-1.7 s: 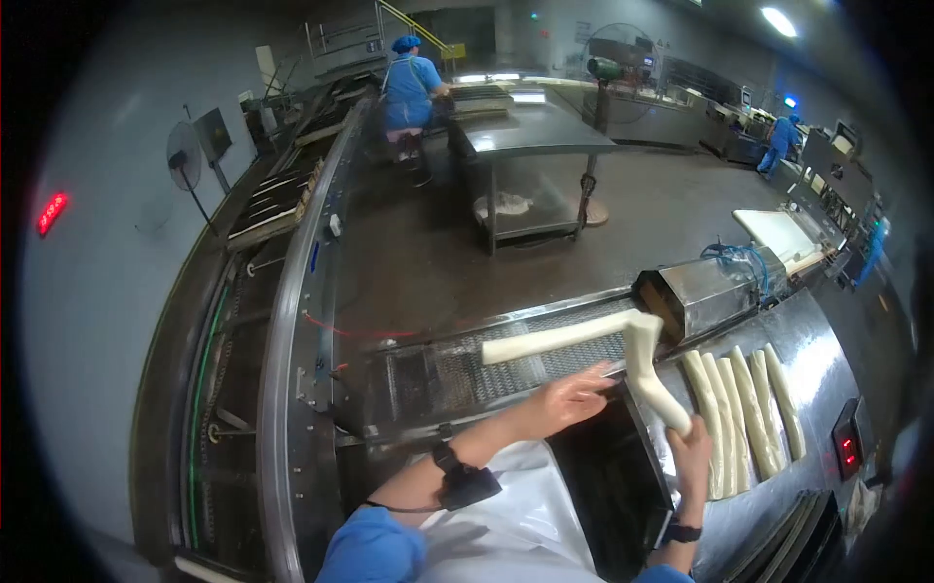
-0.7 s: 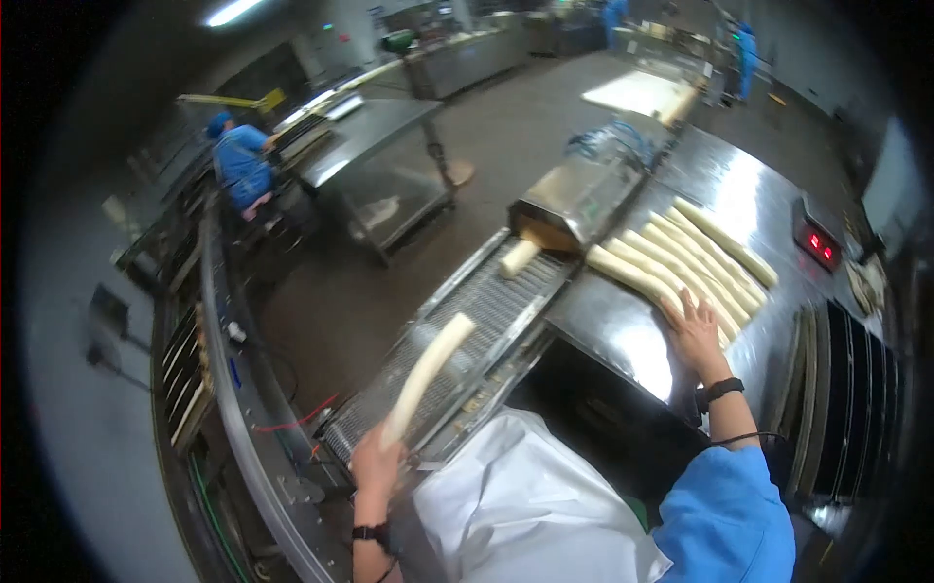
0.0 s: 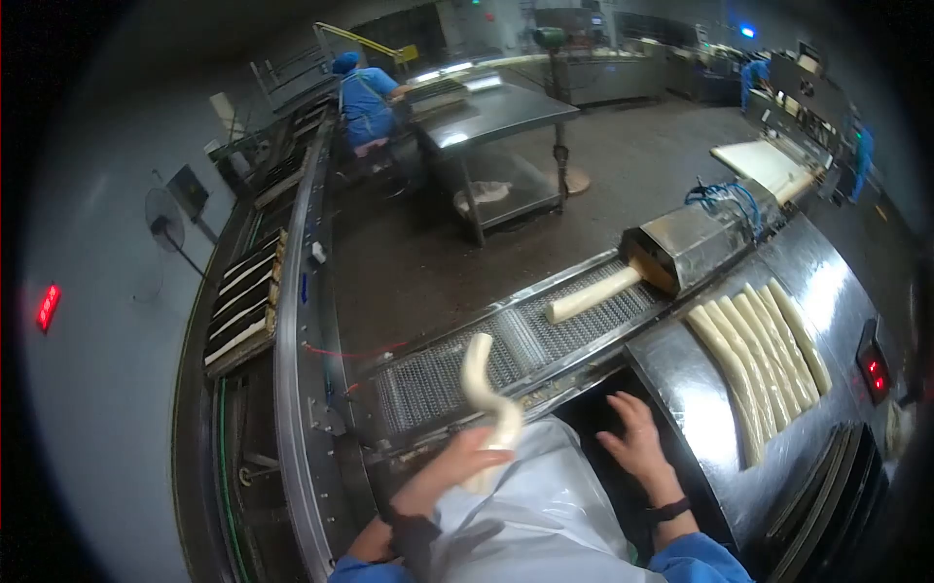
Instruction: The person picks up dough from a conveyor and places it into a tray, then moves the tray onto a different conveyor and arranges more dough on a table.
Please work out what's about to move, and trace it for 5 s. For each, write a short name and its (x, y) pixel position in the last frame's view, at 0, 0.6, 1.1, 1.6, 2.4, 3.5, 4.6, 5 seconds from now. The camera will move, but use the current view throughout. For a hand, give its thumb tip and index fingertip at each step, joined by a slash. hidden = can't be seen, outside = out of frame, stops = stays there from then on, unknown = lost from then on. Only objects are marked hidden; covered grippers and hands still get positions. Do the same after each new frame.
black multi-slot baking tray: (832, 510) (832, 510) (832, 510) (832, 510) (832, 510) (841, 522) (297, 372) (223, 454)
long pale dough log: (489, 401) (711, 365) (717, 354) (717, 354) (717, 354) (717, 354) hidden hidden
long pale dough log: (595, 293) (595, 293) (542, 316) (522, 348) (656, 299) (718, 357) hidden hidden
left hand: (511, 457)/(509, 440) (560, 378)/(553, 342) (489, 364)/(478, 337) (474, 396)/(463, 370) (615, 261)/(660, 295) (722, 481)/(720, 479) (249, 500)/(255, 483) (249, 582)/(251, 575)
right hand: (608, 436)/(615, 401) (739, 437)/(767, 408) (734, 432)/(768, 407) (731, 423)/(761, 379) (675, 376)/(686, 363) (755, 501)/(756, 493) (467, 291)/(460, 274) (294, 358)/(293, 351)

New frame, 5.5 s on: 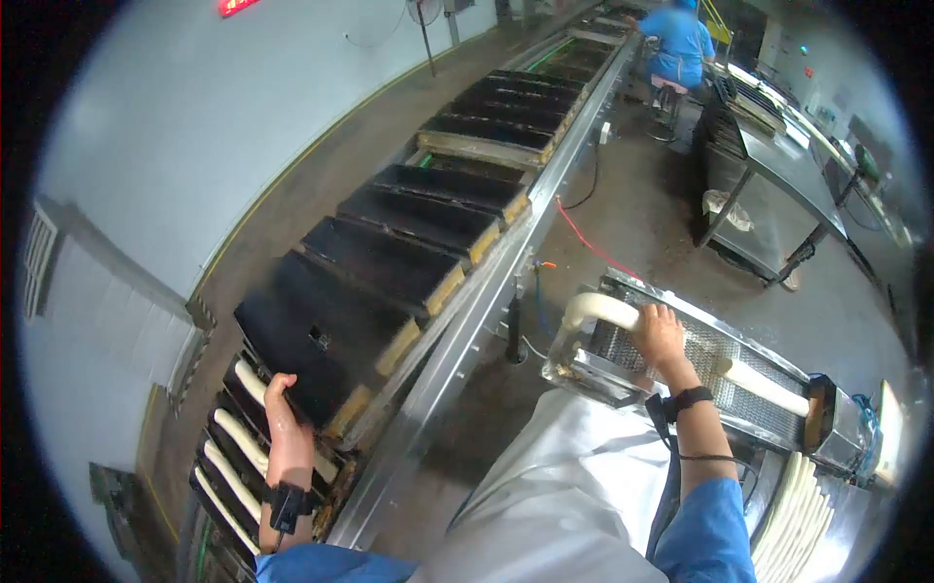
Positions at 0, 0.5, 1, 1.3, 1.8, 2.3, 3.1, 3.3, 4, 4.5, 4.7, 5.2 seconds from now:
black multi-slot baking tray: (379, 277) (433, 238) (458, 233) (431, 245) (379, 316) (391, 289) (384, 269) (407, 246) (502, 182) stops
long pale dough log: (601, 309) (650, 331) (804, 444) (793, 464) stops
long pale dough log: (766, 386) (766, 386) (766, 386) (766, 386) (766, 386) (766, 386) (718, 327) (725, 337) (696, 335) (777, 523) (782, 526) (786, 500)
long pale dough log: hidden hidden hidden (791, 400) (791, 400) (791, 400) (791, 400) (696, 342) (687, 346) (794, 493) (778, 505) (784, 490)
left hand: (292, 375)/(297, 364) (342, 318)/(340, 315) (354, 318)/(360, 318) (375, 333)/(376, 335) (343, 435)/(344, 433) (326, 396)/(329, 396) (332, 369)/(331, 354) (351, 334)/(344, 322) (640, 365)/(638, 327) (699, 384)/(710, 360) (718, 393)/(733, 370) (751, 391)/(759, 370)
right hand: (635, 337)/(646, 312) (667, 341)/(666, 332) (785, 475)/(794, 469) (524, 256)/(504, 269) (465, 336)/(473, 308) (493, 324)/(504, 287) (747, 364)/(753, 350) (749, 373)/(754, 353) (702, 365)/(709, 355) (763, 532)/(776, 526) (759, 534)/(775, 529) (771, 516)/(786, 502)

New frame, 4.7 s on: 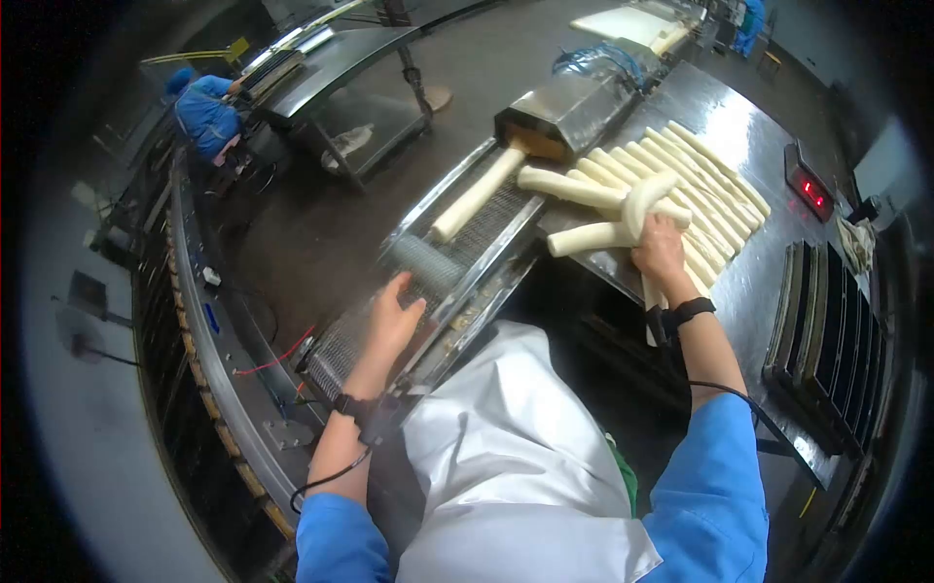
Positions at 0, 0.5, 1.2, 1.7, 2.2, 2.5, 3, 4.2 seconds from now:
long pale dough log: (591, 192) (591, 192) (491, 266) outside outside stops
long pale dough log: (642, 219) (607, 212) (533, 290) (250, 558) outside outside outside (229, 576)
long pale dough log: (598, 236) (582, 224) (475, 319) outside outside stops
long pale dough log: (477, 194) (468, 199) (471, 349) outside outside outside outside outside
long pale dough log: hidden hidden hidden (443, 230) (443, 230) (425, 179) (313, 198) (230, 558)
left hand: (421, 303)/(405, 274) (453, 240)/(435, 224) (490, 327)/(492, 297) outside outside outside outside (265, 571)/(248, 578)
right hand: (643, 248)/(647, 224) (625, 230)/(616, 204) (526, 277)/(497, 255) outside (381, 273)/(357, 258) (422, 217)/(406, 202) (347, 190)/(340, 174) (359, 131)/(347, 128)

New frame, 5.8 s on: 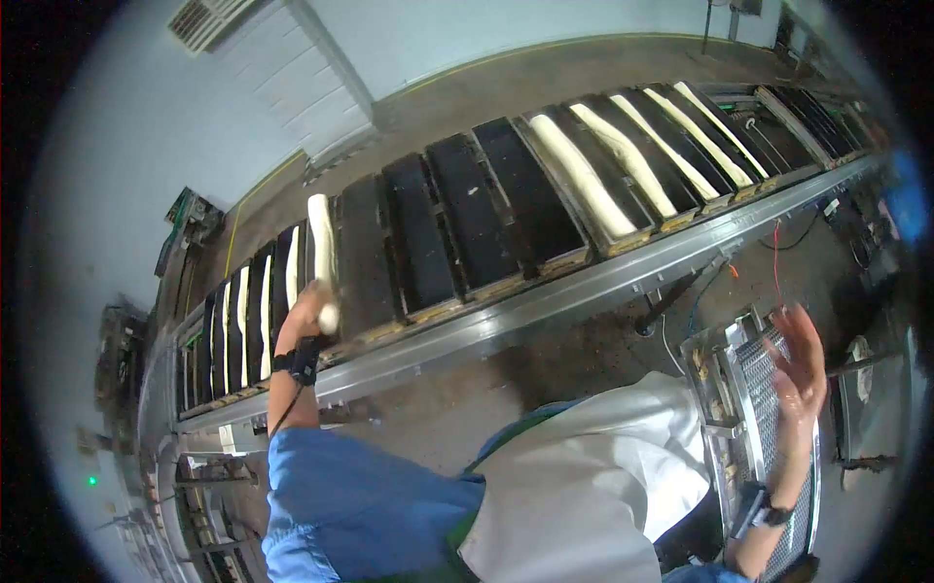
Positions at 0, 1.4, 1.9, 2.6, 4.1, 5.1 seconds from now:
long pale dough log: (323, 259) (410, 238) (420, 234) (387, 245) (387, 245) hidden
bunch of three dough logs: hidden (669, 582) (486, 227) (471, 219) (491, 195) hidden
long pale dough log: hidden hidden (569, 545) (727, 515) (839, 455) hidden
left hand: (319, 310)/(327, 296) (440, 248)/(454, 254) (434, 241)/(439, 232) (459, 266)/(457, 234) (545, 214)/(547, 182) (833, 425)/(848, 416)
right hand: (781, 386)/(801, 328) outside (536, 275)/(556, 238) (714, 467)/(731, 460) (817, 437)/(823, 423) outside

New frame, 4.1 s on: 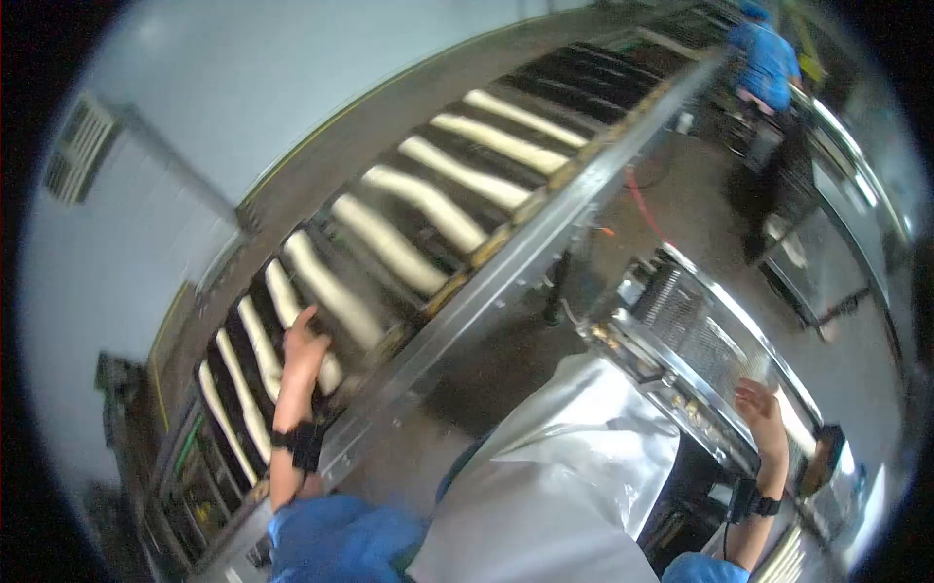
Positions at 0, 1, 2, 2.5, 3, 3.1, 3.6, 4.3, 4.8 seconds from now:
long pale dough log: hidden (796, 386) (784, 510) (761, 453) (480, 205) (459, 224) (452, 208) (519, 164) (519, 164)
bunch of four dough logs: hidden (780, 571) (768, 547) (771, 492) (568, 156) (529, 153) (529, 153) (502, 161) (495, 168)
long pale dough log: hidden hidden (800, 398) (800, 398) (800, 398) (800, 398) (773, 354) (805, 424) (799, 509)
left hand: (325, 341)/(316, 305) (765, 362)/(779, 343) (775, 530)/(771, 529) (778, 465)/(782, 461) (499, 204)/(487, 192) (464, 221)/(438, 219) (466, 238)/(452, 202) (557, 169)/(529, 154) (535, 156)/(535, 131)
right hand: (743, 404)/(745, 383) outside (775, 570)/(770, 555) (783, 511)/(787, 490) (662, 125)/(654, 111) (664, 122)/(656, 115) (743, 306)/(755, 295) (819, 432)/(826, 437) (807, 414)/(809, 414)

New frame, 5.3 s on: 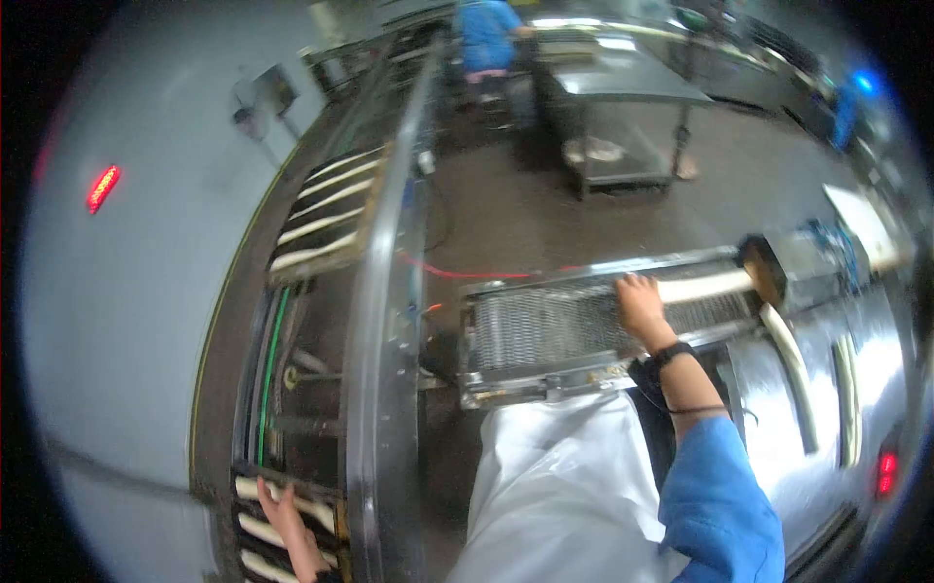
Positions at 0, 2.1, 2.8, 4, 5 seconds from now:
long pale dough log: (794, 372) hidden (863, 404) stops
long pale dough log: (693, 289) hidden (850, 409) stops
pair of dough logs: (848, 399) hidden (876, 402) stops
long pale dough log: hidden (702, 282) (702, 282) (799, 430) (826, 426)
long pale dough log: hidden hidden hidden (767, 284) (728, 286)

